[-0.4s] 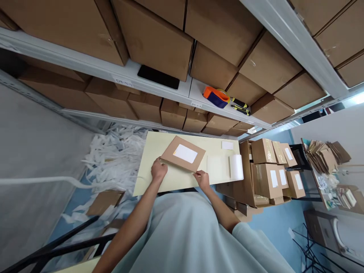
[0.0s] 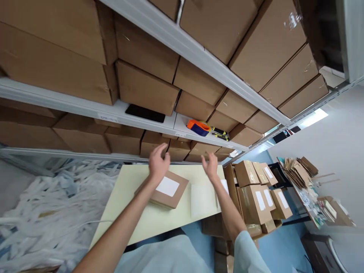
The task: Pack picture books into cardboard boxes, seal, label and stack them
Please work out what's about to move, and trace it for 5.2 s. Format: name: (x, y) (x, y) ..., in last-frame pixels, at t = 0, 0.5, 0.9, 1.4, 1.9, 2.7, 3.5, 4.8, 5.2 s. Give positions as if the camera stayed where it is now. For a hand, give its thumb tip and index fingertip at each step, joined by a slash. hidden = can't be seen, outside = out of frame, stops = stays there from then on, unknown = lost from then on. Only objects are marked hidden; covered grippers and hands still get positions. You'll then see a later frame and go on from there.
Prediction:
orange and blue tape dispenser: (198, 127) (194, 126) (195, 153) (197, 199) (207, 208) (204, 220) (198, 200) (199, 201) (185, 213)
left hand: (165, 154)/(167, 145) (184, 157)/(186, 151) (192, 182)/(193, 175) (198, 213)/(196, 209) (203, 211)/(199, 205) (196, 219)/(193, 222) (163, 216)/(162, 216) (177, 194)/(168, 194) (167, 192)/(149, 192)
right hand: (202, 157)/(203, 152) (197, 134)/(198, 130) unknown

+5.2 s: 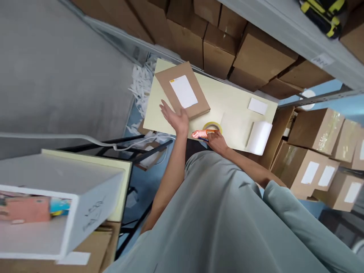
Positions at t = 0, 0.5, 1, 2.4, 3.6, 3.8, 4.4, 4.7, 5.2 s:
orange and blue tape dispenser: (207, 133) (209, 134) (222, 135) (209, 135) (219, 126) (211, 134) (232, 142) (238, 126) (222, 128)
flat cardboard box: (182, 91) (183, 93) (191, 101) (182, 104) (185, 107) (183, 110) (182, 109) (186, 111) (183, 113)
left hand: (189, 103)/(172, 94) (204, 99)/(179, 87) (211, 105)/(197, 90) (199, 88)/(179, 75) (205, 123)/(206, 107) (206, 119)/(202, 111) (202, 123)/(191, 105) (203, 131)/(198, 112) (201, 114)/(196, 101)
right hand: (203, 142)/(207, 137) (211, 140)/(211, 137) (223, 143)/(226, 139) (212, 140)/(209, 137) (221, 131)/(220, 126) (213, 140)/(212, 134) (232, 146)/(233, 143) (237, 132)/(238, 131) (225, 133)/(220, 128)

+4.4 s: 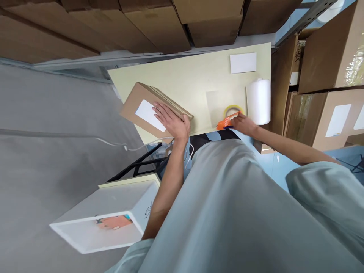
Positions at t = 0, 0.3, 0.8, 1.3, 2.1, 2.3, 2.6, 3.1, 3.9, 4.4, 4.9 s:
orange and blue tape dispenser: (229, 119) (228, 99) (211, 110) (205, 120) (203, 75) (202, 56) outside hidden hidden hidden hidden
flat cardboard box: (155, 112) (158, 112) (157, 117) (159, 118) (159, 118) (153, 119) (131, 136) (131, 136) (165, 117) (159, 115) (158, 122)
left hand: (185, 115)/(162, 103) (190, 123)/(173, 106) (176, 107)/(163, 95) (184, 109)/(182, 104) (191, 113)/(191, 109) (191, 115)/(191, 111) (155, 67)/(136, 34) unknown
right hand: (231, 125)/(230, 120) (229, 107)/(231, 104) (215, 115)/(209, 111) (212, 122)/(205, 119) unknown

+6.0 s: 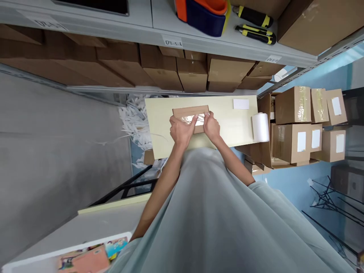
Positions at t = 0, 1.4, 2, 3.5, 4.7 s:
flat cardboard box: (191, 120) (198, 120) stops
white shipping label: (241, 104) (241, 104) (241, 104) (228, 103) (219, 120)
left hand: (197, 117)/(178, 116) (198, 132)/(190, 130) (232, 111)/(228, 105) (223, 100)/(222, 103) (217, 115)/(214, 117)
right hand: (203, 111)/(208, 112) (209, 136)/(210, 129) (244, 107)/(245, 106) (235, 104)/(232, 95) (229, 109)/(228, 100)

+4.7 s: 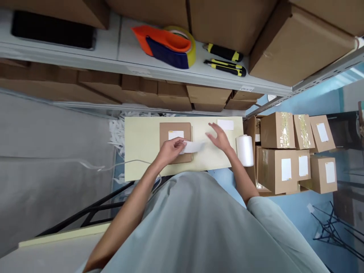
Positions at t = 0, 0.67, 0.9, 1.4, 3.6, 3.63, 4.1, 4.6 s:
white shipping label: (192, 147) (152, 156) (137, 162) (109, 167) (115, 164) (115, 162) (143, 158) (159, 160)
left hand: (188, 143)/(188, 143) (126, 156)/(140, 151) (108, 165)/(124, 159) (92, 206)/(115, 189) (16, 119)/(29, 117) (37, 124)/(52, 122) (129, 165)/(136, 164) (150, 166)/(150, 166)
right hand: (206, 134)/(207, 124) (157, 159)/(173, 164) (137, 169)/(158, 173) (104, 178)/(142, 177) (126, 175)/(137, 176) (128, 174)/(138, 175) (143, 179)/(146, 179) (170, 158)/(174, 158)

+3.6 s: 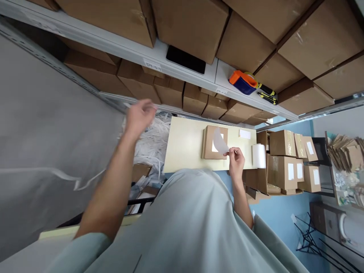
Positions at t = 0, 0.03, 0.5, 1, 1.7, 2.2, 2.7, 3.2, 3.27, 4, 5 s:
white shipping label: (220, 143) (220, 141) (222, 143) (227, 147) (225, 145) (220, 142) (218, 142) (218, 143) (218, 143) (217, 142) (217, 139)
left hand: (164, 107)/(160, 107) (174, 112)/(170, 113) (222, 146)/(215, 147) (226, 150)/(219, 151) (220, 146)/(217, 146) (214, 143)/(213, 143) (213, 143)/(211, 143) (212, 144)/(211, 144) (212, 144)/(211, 144) (212, 143)/(212, 144) (218, 143)/(217, 133)
right hand: (231, 148)/(229, 152) (231, 148)/(230, 151) (219, 158)/(216, 159) (233, 147)/(231, 148) (233, 144)/(231, 147) (227, 141)/(226, 143) (225, 141)/(224, 143) (224, 142)/(224, 144) (224, 142)/(224, 144) (222, 142)/(222, 144) (217, 140)/(217, 132)

